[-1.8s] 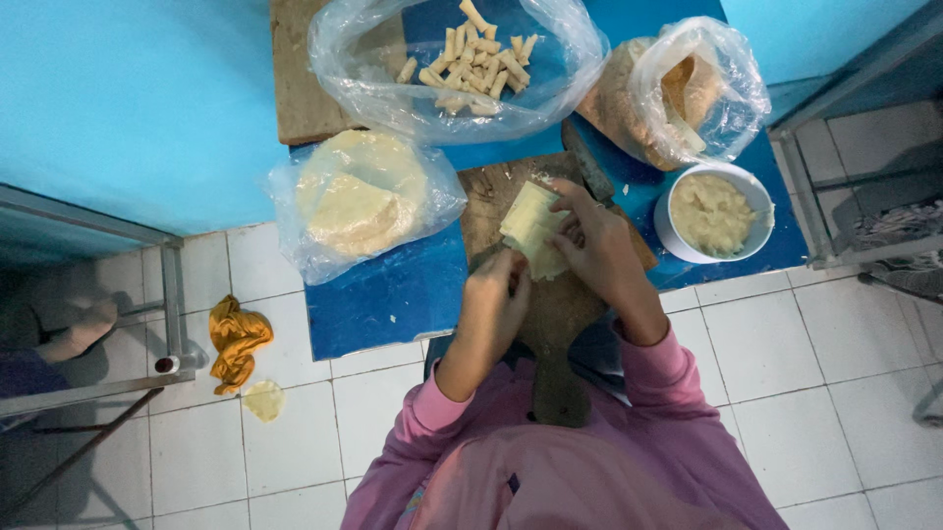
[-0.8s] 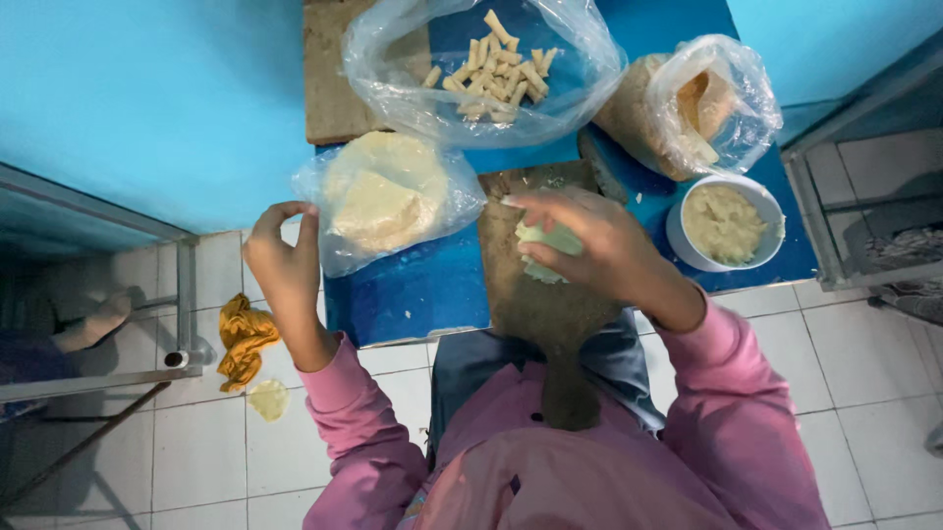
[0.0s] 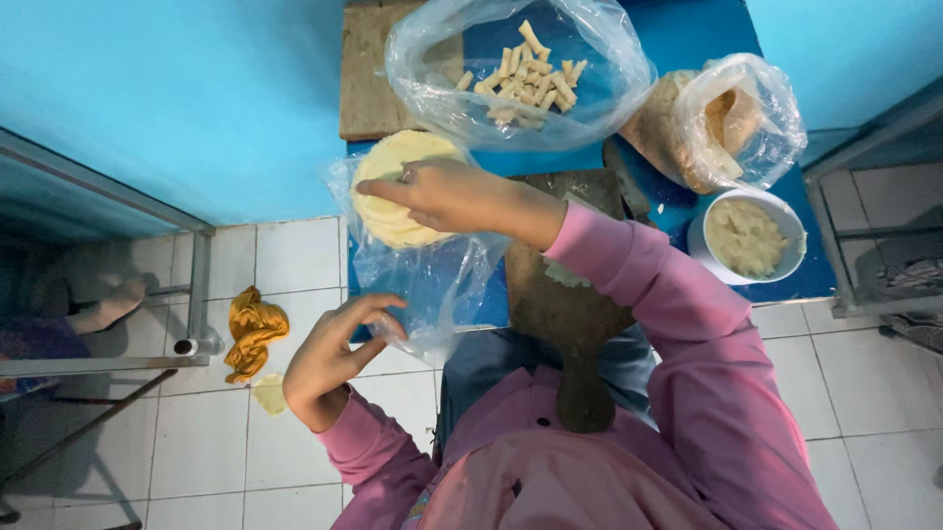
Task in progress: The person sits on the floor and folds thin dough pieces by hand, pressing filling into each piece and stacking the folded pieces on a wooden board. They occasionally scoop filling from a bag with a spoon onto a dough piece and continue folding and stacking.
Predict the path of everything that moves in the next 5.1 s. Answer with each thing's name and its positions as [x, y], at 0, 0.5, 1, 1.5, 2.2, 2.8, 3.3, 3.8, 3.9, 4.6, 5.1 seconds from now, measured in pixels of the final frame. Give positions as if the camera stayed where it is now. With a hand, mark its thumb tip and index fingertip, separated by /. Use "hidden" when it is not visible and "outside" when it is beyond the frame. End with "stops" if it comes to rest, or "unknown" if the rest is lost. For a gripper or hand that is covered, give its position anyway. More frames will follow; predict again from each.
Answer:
clear plastic wrapper bag: [420, 272] [424, 235] [434, 230] [422, 192] stops
wedge-shaped stack of dough sheets: [395, 209] [392, 184] [419, 138] [501, 80] [553, 268] [549, 297] [553, 293] [513, 303] [499, 298] [500, 299] [537, 299]
thin dough sheet: hidden hidden hidden hidden hidden hidden hidden [598, 276] [609, 254] [569, 273] [579, 269]
left hand: [387, 340]/[402, 303] [374, 265]/[364, 262] [408, 243]/[408, 218] [341, 171]/[315, 136] [551, 296]/[542, 267] [560, 319]/[548, 293] [559, 320]/[547, 298] [493, 299]/[499, 272] [482, 296]/[484, 268] [485, 298]/[485, 279] [535, 316]/[530, 302]
right hand: [416, 213]/[359, 183] [408, 183]/[372, 134] [415, 119]/[407, 59] [523, 74]/[536, 16] [571, 278]/[602, 269] [574, 311]/[590, 278] [570, 310]/[595, 271] [630, 267]/[645, 242] [647, 256]/[678, 235] [574, 293]/[581, 287] [540, 338]/[568, 298]

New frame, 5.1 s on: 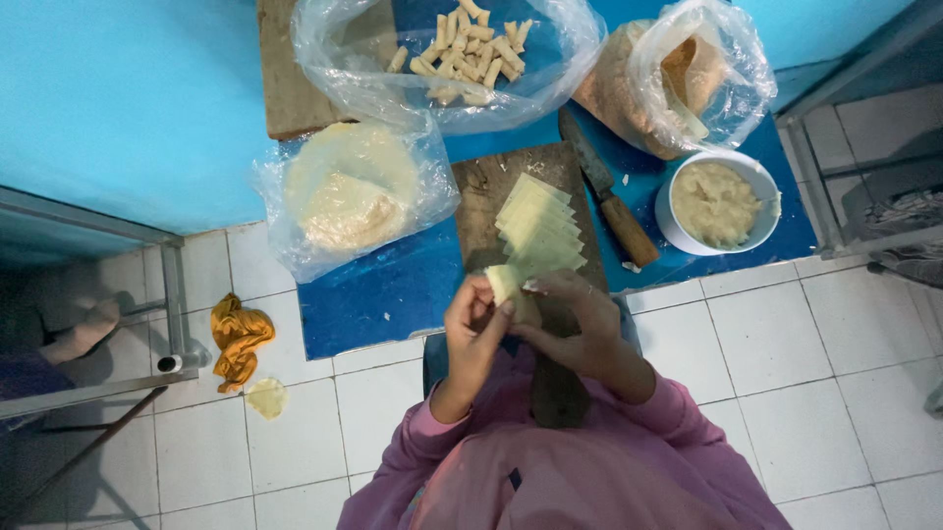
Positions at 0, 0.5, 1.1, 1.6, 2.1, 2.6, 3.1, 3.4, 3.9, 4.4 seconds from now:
wedge-shaped stack of dough sheets: [507, 289] [514, 286] [496, 300] [474, 296] [510, 293] [505, 315] [463, 307] [489, 302] [518, 296] [529, 300]
thin dough sheet: hidden hidden [561, 263] [538, 264] [547, 262] hidden hidden hidden hidden hidden
left hand: [510, 303]/[503, 289] [519, 315]/[509, 294] [478, 303]/[483, 285] [458, 299]/[459, 282] [511, 308]/[504, 304] [483, 310]/[489, 296] [442, 303]/[448, 289] [479, 304]/[475, 298] [515, 311]/[508, 309] [533, 326]/[523, 316]
right hand: [515, 329]/[538, 286] [528, 321]/[550, 274] [586, 262]/[617, 225] [556, 285]/[547, 274] [522, 327]/[546, 284] [580, 274]/[604, 232] [554, 301]/[557, 290] [540, 326]/[562, 287] [538, 321]/[557, 278] [541, 326]/[580, 269]

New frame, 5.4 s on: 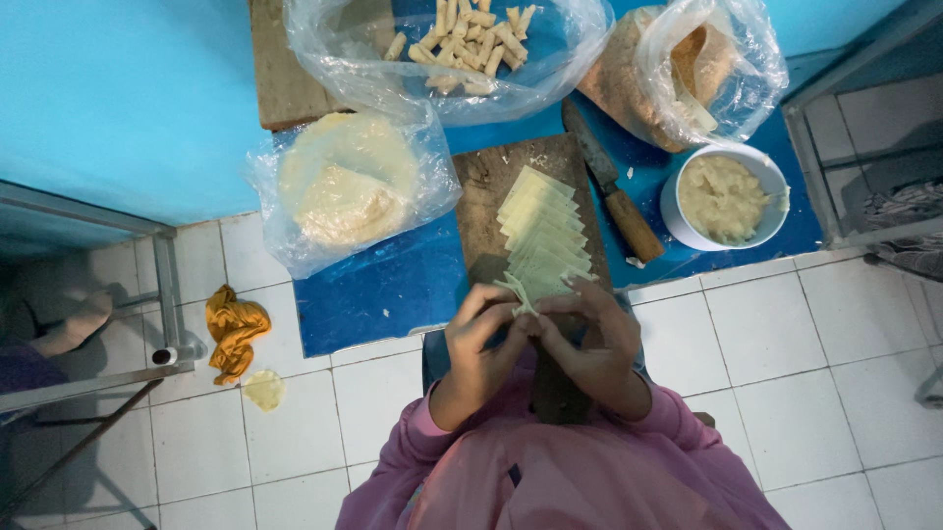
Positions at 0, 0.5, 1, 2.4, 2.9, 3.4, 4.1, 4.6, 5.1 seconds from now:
wedge-shaped stack of dough sheets: [522, 297] [487, 260] [434, 243] [425, 262] stops
thin dough sheet: hidden [610, 267] [618, 276] [549, 290] stops
left hand: [528, 316]/[519, 312] [460, 260]/[463, 262] [453, 286]/[439, 267] [536, 322]/[526, 282] [544, 323]/[535, 288] stops
right hand: [541, 323]/[572, 281] [638, 263]/[652, 229] [643, 281]/[681, 266] [621, 267]/[654, 229] [688, 258]/[700, 237] [685, 253]/[721, 235] [685, 255]/[703, 240] [687, 264]/[726, 221] [701, 255]/[711, 252]

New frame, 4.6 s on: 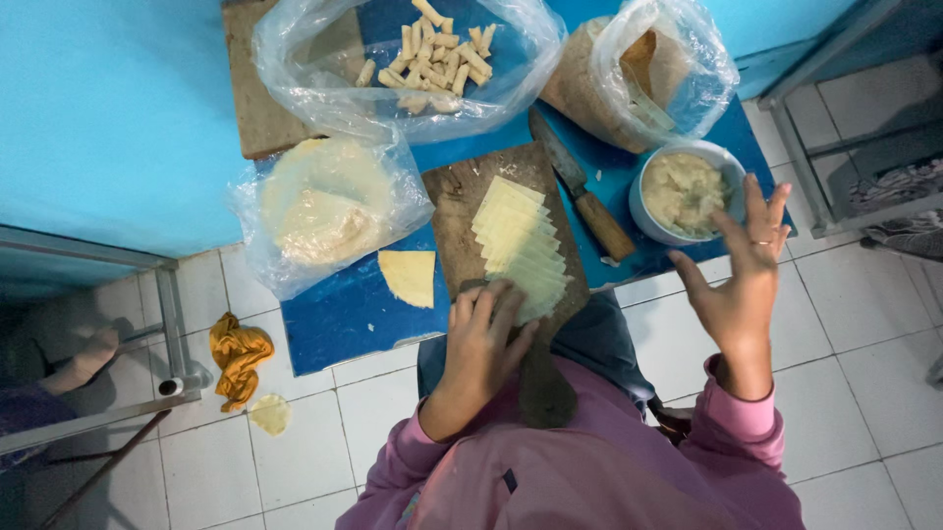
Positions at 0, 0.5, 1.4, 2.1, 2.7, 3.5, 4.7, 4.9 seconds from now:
right hand: [670, 260]/[702, 215] [683, 250]/[692, 246] [682, 248]/[689, 249] [548, 304]/[538, 273] [529, 331]/[539, 265] [546, 311]/[524, 256] [547, 290]/[522, 230] [537, 275]/[513, 226]

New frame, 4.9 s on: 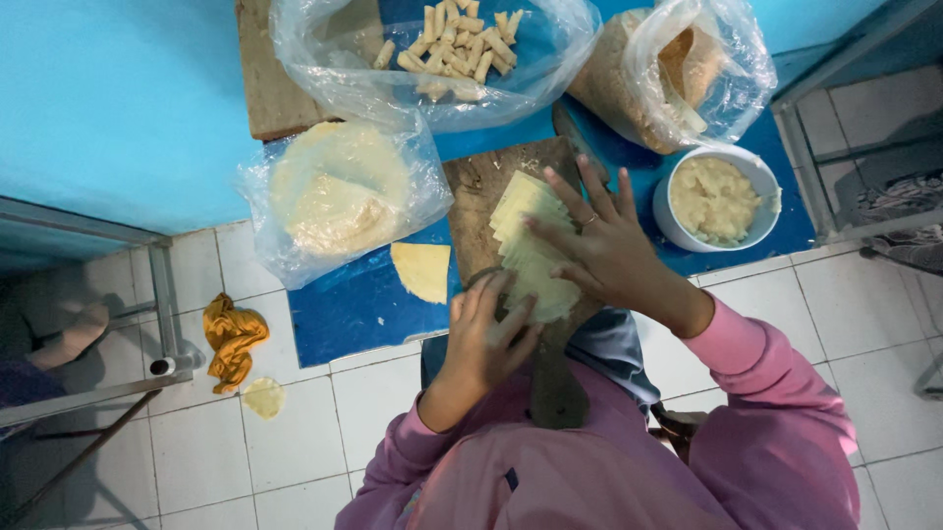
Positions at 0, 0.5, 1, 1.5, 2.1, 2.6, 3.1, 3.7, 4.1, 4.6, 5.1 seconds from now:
white plastic spoon: hidden hidden hidden hidden hidden hidden hidden hidden hidden [694, 103] [677, 70]
right hand: [547, 273]/[525, 222] [557, 273]/[535, 218] [549, 260]/[526, 195] [539, 237]/[520, 178] [534, 245]/[525, 182] [688, 246]/[707, 220] [693, 253]/[709, 257] [694, 253]/[721, 259] [710, 258]/[715, 252] [683, 123]/[702, 63] [699, 68]/[708, 22]

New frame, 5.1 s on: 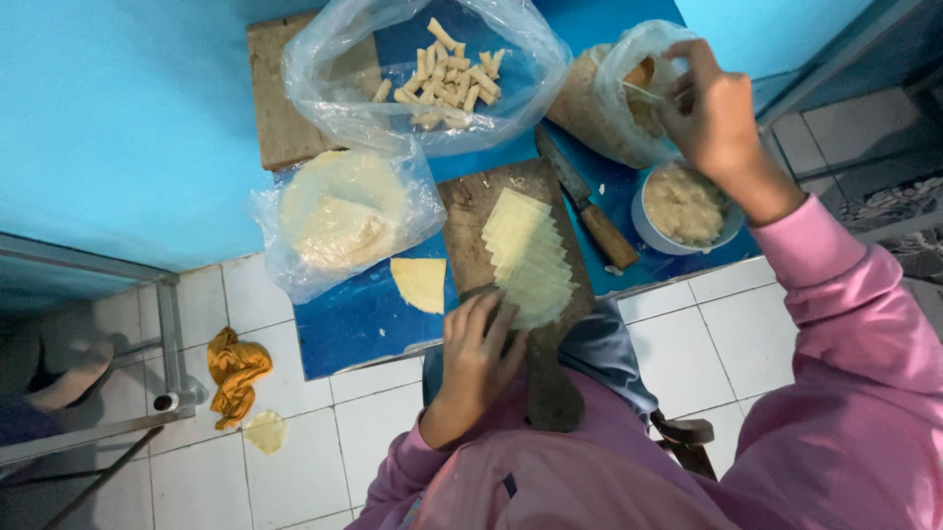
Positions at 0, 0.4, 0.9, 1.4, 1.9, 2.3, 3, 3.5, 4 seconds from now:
white plastic spoon: [648, 96] [653, 79] [678, 87] [683, 96] [687, 105] [700, 111] [566, 294] [565, 309] [671, 108]
right hand: [669, 93]/[671, 53] [664, 70]/[667, 29] [700, 75]/[710, 40] [723, 71]/[742, 36] [719, 78]/[740, 42] [749, 99]/[772, 58] [599, 290]/[612, 259] [610, 328]/[610, 321] [695, 88]/[714, 52]

